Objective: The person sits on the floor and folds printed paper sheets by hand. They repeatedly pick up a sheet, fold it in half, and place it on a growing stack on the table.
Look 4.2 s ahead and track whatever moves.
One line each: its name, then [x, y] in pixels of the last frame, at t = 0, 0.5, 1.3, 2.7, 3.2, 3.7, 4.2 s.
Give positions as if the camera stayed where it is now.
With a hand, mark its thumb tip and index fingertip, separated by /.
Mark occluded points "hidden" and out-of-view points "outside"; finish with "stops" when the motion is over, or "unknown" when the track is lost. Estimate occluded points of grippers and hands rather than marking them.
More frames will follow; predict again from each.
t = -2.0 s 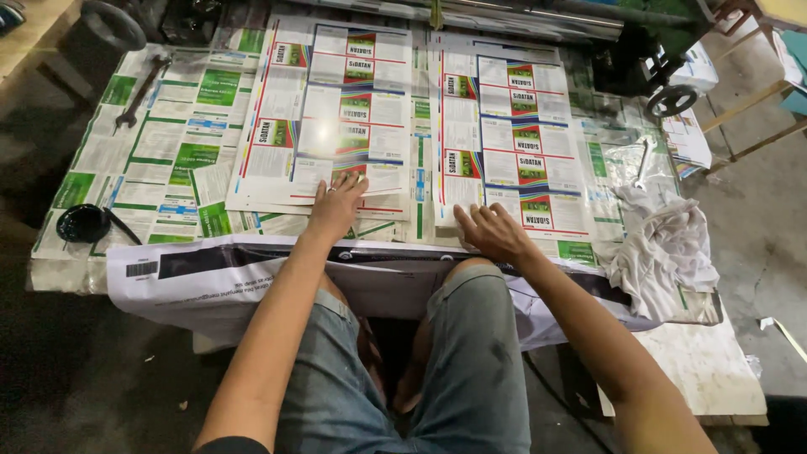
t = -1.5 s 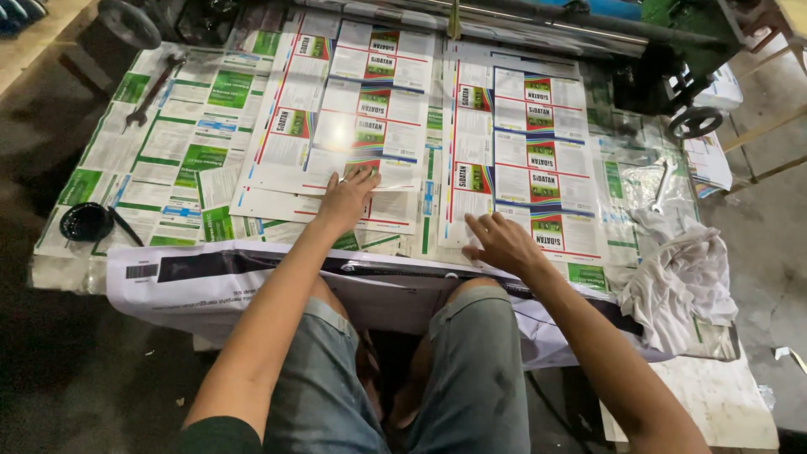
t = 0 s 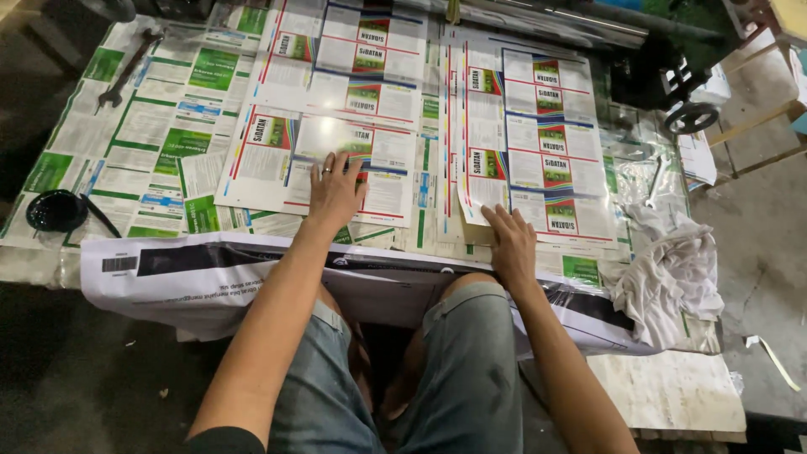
printed label sheet: [535, 139] [517, 114] [516, 110] [533, 113] [534, 89] [534, 89] hidden
left hand: [366, 188]/[357, 161] [365, 233]/[364, 177] [379, 224]/[326, 167] [370, 224]/[362, 175] [354, 217]/[347, 188] [374, 233]/[363, 191] [361, 222]/[367, 206]
right hand: [495, 233]/[485, 209] [470, 211]/[468, 189] [474, 203]/[468, 181] [473, 197]/[469, 177] [451, 258]/[459, 207] [459, 260]/[466, 215] [478, 229]/[486, 205]

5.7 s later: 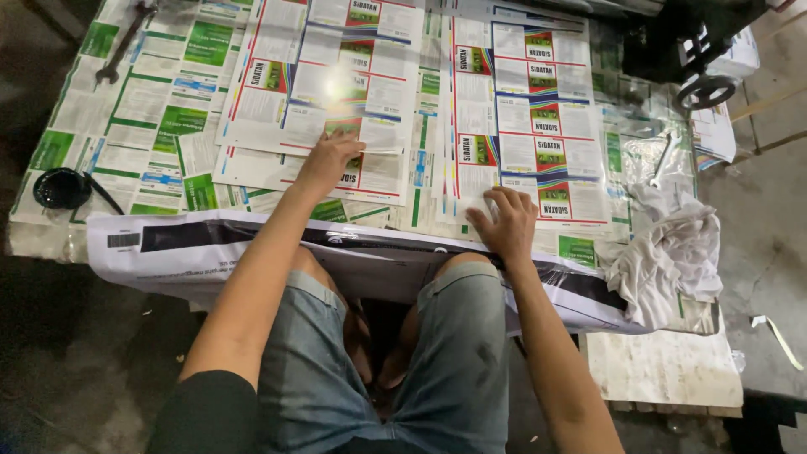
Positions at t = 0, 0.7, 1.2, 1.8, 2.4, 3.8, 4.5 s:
printed label sheet: [525, 120] [525, 126] [530, 131] [525, 125] [532, 119] [524, 63] hidden
printed label sheet: [309, 174] [309, 174] [309, 174] [309, 174] [309, 174] [333, 87] [333, 86]
left hand: [356, 154]/[362, 146] [402, 209]/[404, 172] [384, 198]/[385, 169] [462, 189]/[453, 173] [362, 209]/[355, 162] [339, 178]/[343, 170] [344, 173]/[349, 167]
right hand: [469, 212]/[487, 196] [475, 214]/[487, 184] [479, 210]/[482, 184] [495, 224]/[494, 201] [515, 204]/[509, 183] [458, 224]/[473, 178] [460, 215]/[471, 183]

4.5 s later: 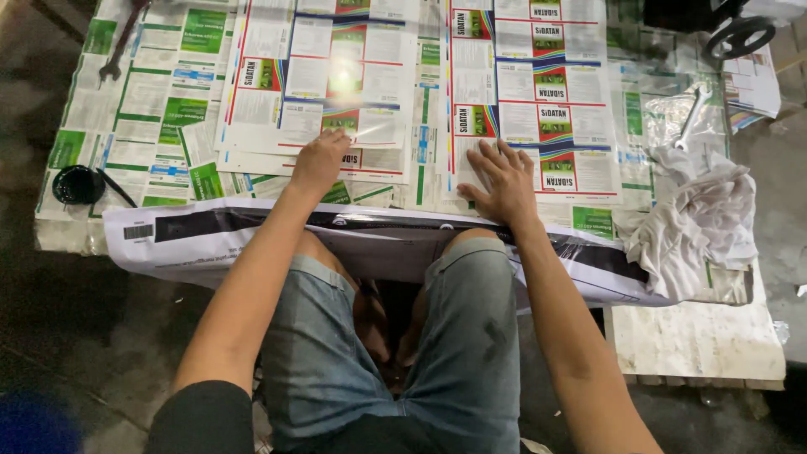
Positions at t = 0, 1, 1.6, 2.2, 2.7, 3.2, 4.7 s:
printed label sheet: [322, 57] [334, 36] hidden hidden hidden hidden hidden
printed label sheet: [532, 98] [532, 98] [532, 98] [532, 98] [526, 95] [533, 80] [523, 53]
printed label sheet: hidden [323, 118] [328, 82] [320, 78] [322, 80] [309, 57] [328, 17]
left hand: [341, 149]/[346, 142] [373, 169]/[370, 133] [362, 155]/[366, 153] [357, 141]/[352, 142] [359, 153]/[357, 145] [354, 144]/[359, 128] [367, 172]/[364, 131]
right hand: [460, 188]/[471, 153] [464, 185]/[473, 151] [467, 198]/[479, 145] [466, 199]/[477, 155] [488, 166]/[488, 137] [508, 157]/[501, 139] [460, 146]/[457, 121]

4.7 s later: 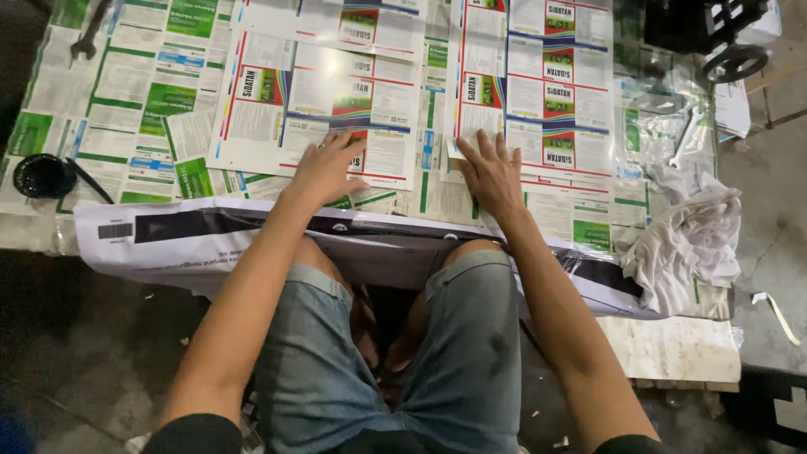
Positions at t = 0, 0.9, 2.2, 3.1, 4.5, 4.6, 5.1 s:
printed label sheet: [535, 78] [533, 47] hidden hidden hidden hidden hidden
printed label sheet: [318, 107] [323, 89] [325, 89] [321, 62] hidden hidden hidden
printed label sheet: hidden [529, 135] [535, 93] [533, 104] [534, 85] [533, 82] [528, 91]
printed label sheet: hidden hidden hidden [308, 173] [326, 99] [326, 99] [327, 110]
left hand: [365, 187]/[363, 144] [348, 172]/[350, 165] [344, 167]/[349, 148] [342, 157]/[351, 136] [372, 195]/[368, 171] [374, 194]/[368, 172] [376, 184]/[373, 177]
right hand: [461, 164]/[459, 138] [464, 188]/[473, 137] [490, 156]/[467, 128] [485, 187]/[489, 187] [485, 169]/[485, 147] [485, 164]/[484, 143] [480, 138]/[487, 114]

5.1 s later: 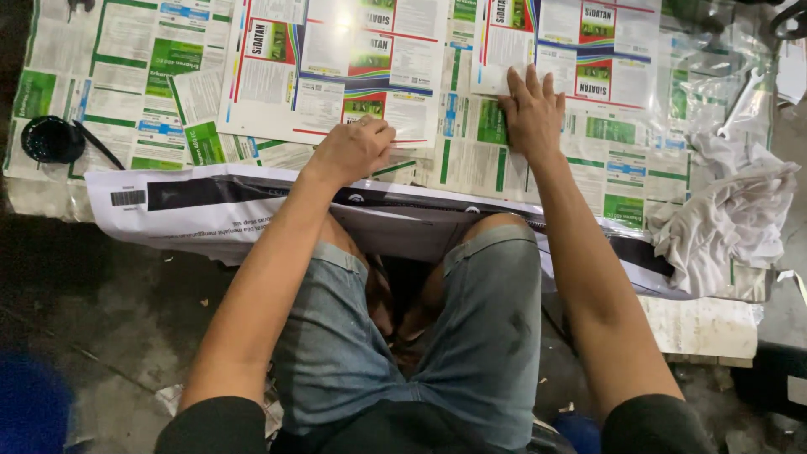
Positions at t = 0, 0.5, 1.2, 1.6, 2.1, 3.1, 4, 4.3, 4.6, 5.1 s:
printed label sheet: [565, 40] [570, 17] hidden hidden hidden hidden hidden hidden hidden hidden
printed label sheet: [334, 61] [333, 61] [332, 60] [344, 47] [515, 61] [561, 69] [578, 64] [537, 67] [428, 46] [344, 31]
printed label sheet: hidden hidden hidden hidden [305, 82] [377, 78] stops
printed label sheet: hidden hidden hidden hidden hidden hidden hidden [526, 185] [526, 185] [548, 84]
left hand: [388, 146]/[385, 139] [386, 151]/[382, 140] [388, 138]/[382, 128] [384, 136]/[397, 122] [368, 132]/[341, 73] [442, 145]/[432, 113] [478, 118]/[473, 109] [403, 111]/[410, 95] [294, 103]/[289, 87] [289, 113]/[249, 55]
right hand: [505, 96]/[514, 68] [441, 101]/[440, 105] [448, 95]/[442, 93] [426, 102]/[420, 100] [607, 146]/[606, 131] [634, 146]/[663, 131] [647, 128]/[661, 111] [601, 150]/[617, 124] [518, 127]/[517, 114] [522, 203]/[539, 138]

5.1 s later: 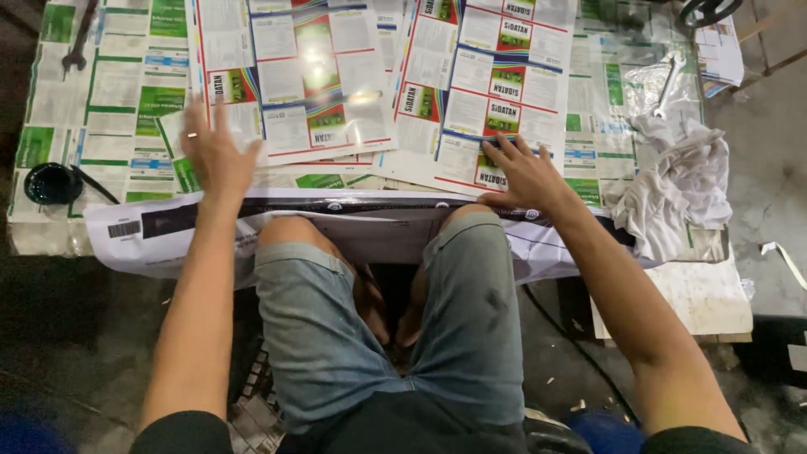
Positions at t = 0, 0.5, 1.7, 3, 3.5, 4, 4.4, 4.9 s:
printed label sheet: [296, 69] [288, 80] [292, 54] outside hidden hidden hidden hidden
printed label sheet: [274, 80] [274, 80] [274, 80] [274, 80] [274, 80] [274, 80] [295, 91] [285, 66]
printed label sheet: [485, 95] [485, 89] [504, 87] [498, 63] [500, 34] [498, 33] hidden hidden
printed label sheet: hidden hidden hidden hidden [488, 133] [488, 133] [488, 133] [485, 68]
left hand: [260, 146]/[219, 100] [310, 161]/[306, 133] [287, 142]/[301, 129] [334, 170]/[323, 131] [336, 171]/[327, 132] [336, 173]/[331, 136] [329, 161]/[346, 134] [311, 146]/[316, 130]
right hand: [480, 202]/[487, 142] [503, 187]/[496, 164] [535, 190]/[530, 175] [522, 178]/[512, 156] [514, 130]/[508, 108] [486, 146]/[491, 109] [503, 179]/[502, 145] [518, 144]/[524, 151]

